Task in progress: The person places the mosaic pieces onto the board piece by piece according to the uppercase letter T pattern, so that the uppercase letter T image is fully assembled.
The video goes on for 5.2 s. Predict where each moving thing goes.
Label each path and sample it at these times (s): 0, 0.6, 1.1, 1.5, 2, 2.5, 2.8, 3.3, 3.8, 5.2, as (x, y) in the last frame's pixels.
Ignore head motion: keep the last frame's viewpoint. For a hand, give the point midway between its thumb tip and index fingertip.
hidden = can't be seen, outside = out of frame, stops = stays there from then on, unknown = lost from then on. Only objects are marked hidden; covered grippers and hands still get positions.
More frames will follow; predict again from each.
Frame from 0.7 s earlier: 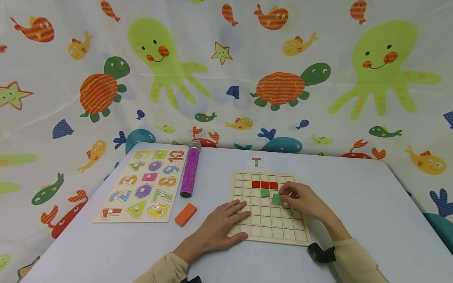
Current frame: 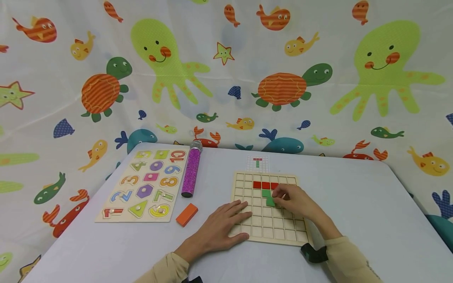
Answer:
green square mosaic tile: hidden hidden hidden hidden hidden (316, 213) (316, 213) (315, 213) (316, 210) (303, 201)
right hand: (270, 200) (267, 201) (266, 202) (268, 202) (282, 197) (297, 199) (305, 205) (311, 216) (312, 213) (301, 199)

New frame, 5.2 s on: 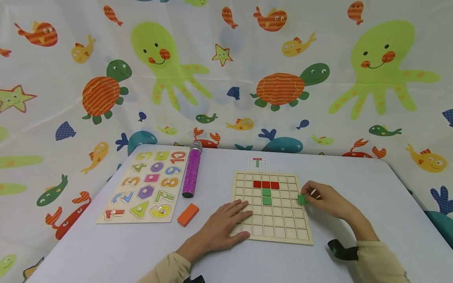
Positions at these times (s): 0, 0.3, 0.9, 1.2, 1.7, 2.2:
green square mosaic tile: (302, 200) (295, 202) (287, 203) (282, 204) (273, 208) (269, 210)
right hand: (301, 197) (295, 200) (287, 201) (282, 202) (273, 206) (268, 208)

